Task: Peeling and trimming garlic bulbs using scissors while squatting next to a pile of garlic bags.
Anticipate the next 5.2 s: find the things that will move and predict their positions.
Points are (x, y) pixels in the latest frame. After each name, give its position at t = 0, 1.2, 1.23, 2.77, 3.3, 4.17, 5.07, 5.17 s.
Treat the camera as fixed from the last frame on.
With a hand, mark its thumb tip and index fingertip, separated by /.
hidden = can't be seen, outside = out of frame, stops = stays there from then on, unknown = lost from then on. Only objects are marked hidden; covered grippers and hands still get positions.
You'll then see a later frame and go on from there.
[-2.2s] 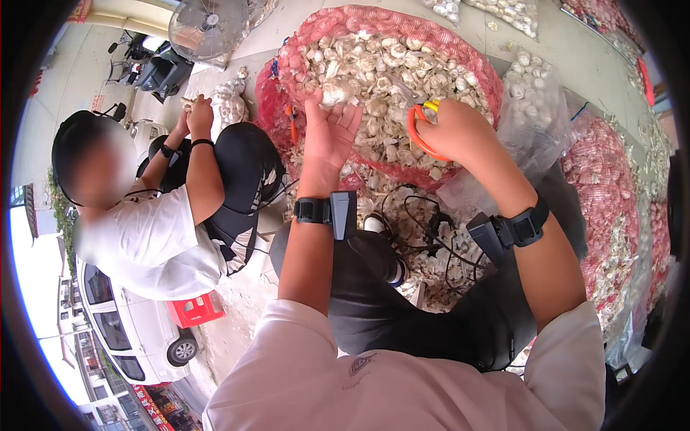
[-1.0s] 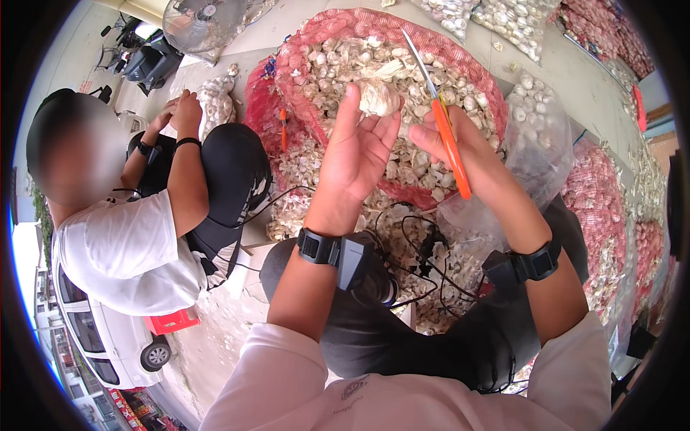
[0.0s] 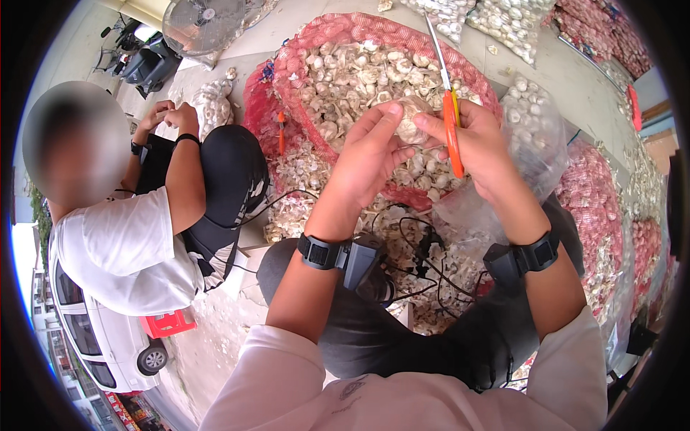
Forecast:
orange and yellow scissors: (448, 99) (466, 102) (465, 100) (466, 102) (468, 100) (456, 94) (456, 107) (458, 102)
large white garlic bulb: (411, 122) (417, 106) (415, 105) (415, 125) (419, 126) (405, 116) stops
left hand: (395, 106)/(405, 105) (431, 136)/(416, 116) (429, 134)/(415, 115) (404, 127)/(401, 105) (410, 127)/(406, 107) (399, 120)/(393, 99) (386, 119)/(381, 102) (390, 118)/(383, 100)
right hand: (420, 115)/(432, 124) (439, 112)/(434, 118) (436, 113)/(432, 119) (436, 122)/(438, 120) (436, 117)/(440, 119) (425, 110)/(429, 99) (437, 126)/(442, 113) (440, 122)/(446, 114)

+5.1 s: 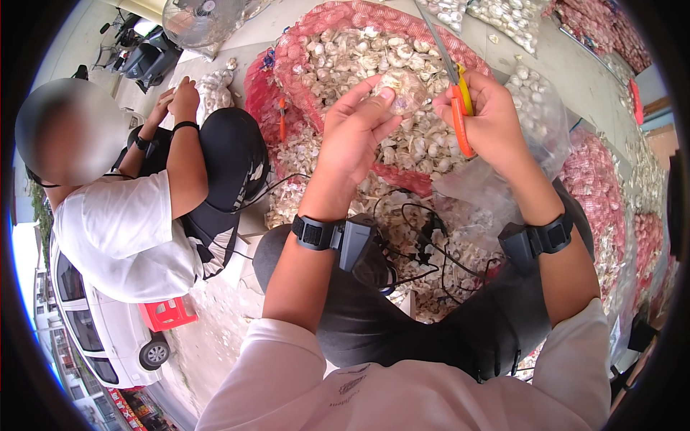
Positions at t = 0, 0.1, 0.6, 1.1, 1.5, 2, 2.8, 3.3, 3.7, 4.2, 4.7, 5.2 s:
orange and yellow scissors: (456, 84) (457, 79) (442, 68) (466, 93) (458, 74) (468, 84) (520, 96) (511, 87) (489, 83) (460, 81) (438, 79) (465, 83)
large white garlic bulb: (401, 93) (402, 90) (394, 91) (419, 98) (439, 126) (454, 138) (490, 127) (472, 109) (454, 92) (419, 103) (403, 109) (405, 110)
left hand: (386, 96)/(380, 81) (389, 95)/(383, 79) (391, 109)/(375, 85) (406, 106)/(398, 87) (438, 132)/(433, 106) (441, 160)/(444, 126) (468, 143)/(464, 136) (458, 132)/(458, 112) (421, 136)/(432, 127) (415, 132)/(392, 97) (414, 132)/(387, 95) (416, 136)/(416, 107)
right hand: (437, 102)/(442, 91) (440, 99)/(445, 92) (415, 95)/(419, 86) (457, 120)/(458, 114) (436, 89)/(445, 109) (452, 100)/(458, 115) (497, 103)/(491, 110) (481, 87)/(479, 90) (470, 66)/(457, 59) (430, 79)/(429, 88) (406, 115)/(417, 107) (428, 130)/(435, 92)

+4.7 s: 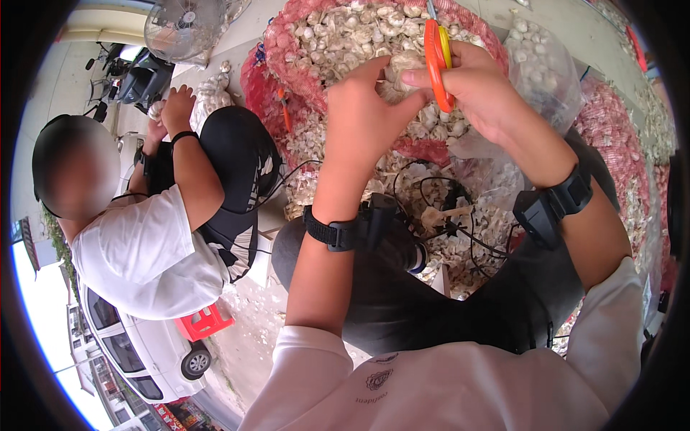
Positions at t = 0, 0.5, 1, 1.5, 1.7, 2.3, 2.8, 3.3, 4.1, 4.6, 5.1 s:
orange and yellow scissors: (434, 34) (464, 34) (470, 42) (459, 34) (482, 27) (489, 46) (477, 54) (454, 44) (473, 40) (464, 36) (439, 39)
large white garlic bulb: (403, 73) (406, 72) (415, 79) (393, 70) (394, 70) (414, 79) (421, 79) (386, 77) (424, 93) (412, 80) (388, 82)
left hand: (420, 95)/(384, 62) (422, 98)/(417, 68) (437, 96)/(432, 78) (393, 68)/(409, 64) (376, 55)/(414, 64) (412, 76)/(428, 79) (448, 102)/(434, 75) (415, 102)/(408, 75) (453, 118)/(438, 89) (432, 107)/(412, 57) (413, 102)/(397, 68)
right hand: (407, 78)/(419, 69) (435, 89)/(434, 50) (447, 87)/(443, 58) (432, 83)/(434, 60) (447, 53)/(455, 39) (461, 76)/(465, 64) (444, 98)/(450, 84) (419, 71)/(429, 66) (436, 68)/(451, 72) (449, 57)/(463, 60) (414, 79)/(418, 62)

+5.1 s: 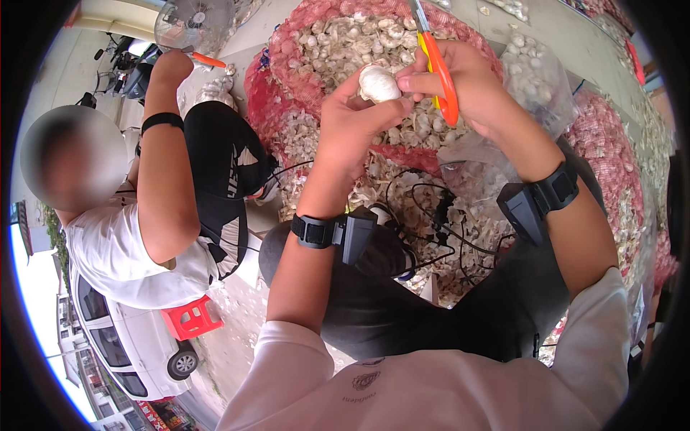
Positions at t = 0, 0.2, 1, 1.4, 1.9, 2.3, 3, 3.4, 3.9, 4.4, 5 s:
orange and yellow scissors: (429, 45) (414, 40) (386, 61) (428, 52) (429, 66) (426, 77) (440, 108) (479, 103) (480, 106) (443, 96) (403, 82)
large white garlic bulb: (379, 85) (366, 81) (365, 95) (372, 89) (347, 77) (339, 73) (367, 74) (381, 68) (396, 64) (364, 69) (324, 65)
left hand: (402, 104)/(389, 73) (387, 97)/(379, 73) (382, 112)/(360, 70) (389, 100)/(375, 73) (331, 70)/(357, 65) (327, 69)/(342, 60) (372, 81)/(365, 62) (380, 67)/(383, 55) (368, 58)/(397, 50) (327, 65)/(365, 54) (288, 70)/(328, 55)
right hand: (403, 82)/(409, 67) (392, 67)/(402, 63) (364, 89)/(380, 84) (407, 74)/(424, 74) (405, 83)/(451, 106) (404, 113)/(426, 99) (428, 143)/(455, 130) (469, 134)/(478, 128) (463, 146)/(488, 117) (437, 139)/(459, 97) (385, 123)/(411, 72)

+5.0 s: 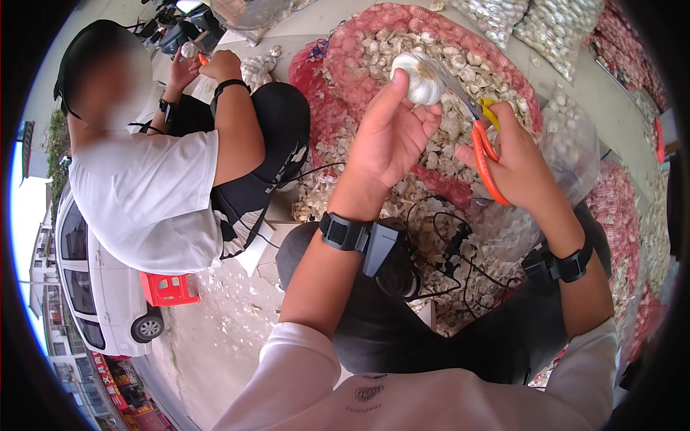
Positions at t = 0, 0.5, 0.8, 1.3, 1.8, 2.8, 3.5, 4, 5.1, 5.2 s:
orange and yellow scissors: (480, 119) (487, 121) (512, 139) (526, 157) (520, 141) (568, 154) (563, 138) (503, 153) (520, 129) (530, 112)
large white garlic bulb: (418, 79) (413, 82) (438, 91) (473, 103) (451, 93) (496, 246) hidden hidden hidden hidden
left hand: (386, 70)/(422, 70) (383, 70)/(416, 71) (436, 93)/(437, 81) (480, 114)/(470, 94) (460, 107)/(446, 81) (499, 250)/(498, 245) (442, 214)/(432, 215) (397, 136)/(401, 121) (457, 103)/(443, 85) (460, 85)/(461, 76)
right hand: (457, 151)/(486, 110) (470, 153)/(501, 132) (488, 180)/(521, 135) (511, 194)/(536, 164) (500, 178)/(530, 144) (546, 119)/(563, 134) (544, 132)/(563, 141) (498, 183)/(528, 168) (514, 148)/(534, 150) (519, 128)/(532, 138)

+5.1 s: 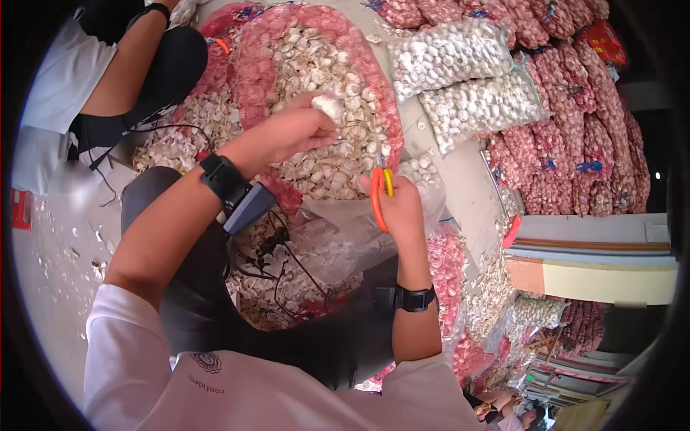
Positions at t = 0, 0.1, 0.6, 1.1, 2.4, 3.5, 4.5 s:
orange and yellow scissors: (381, 170) (398, 161) (385, 160) (381, 158) (364, 155) (384, 138) (402, 160)
white garlic bulb with stem: (328, 109) (342, 114) (365, 93) (363, 99) (339, 108) (350, 135) (355, 157)
left hand: (338, 124)/(335, 103) (351, 113)/(357, 105) (365, 91)/(370, 81) (366, 112)/(361, 93) (346, 126)/(350, 94) (337, 150)/(351, 118) (334, 169)/(354, 135)
right hand: (368, 182)/(385, 192) (381, 170)/(388, 182) (357, 176)/(373, 173) (354, 170)/(373, 181) (340, 164)/(367, 178) (342, 146)/(365, 132) (375, 161)/(370, 158)

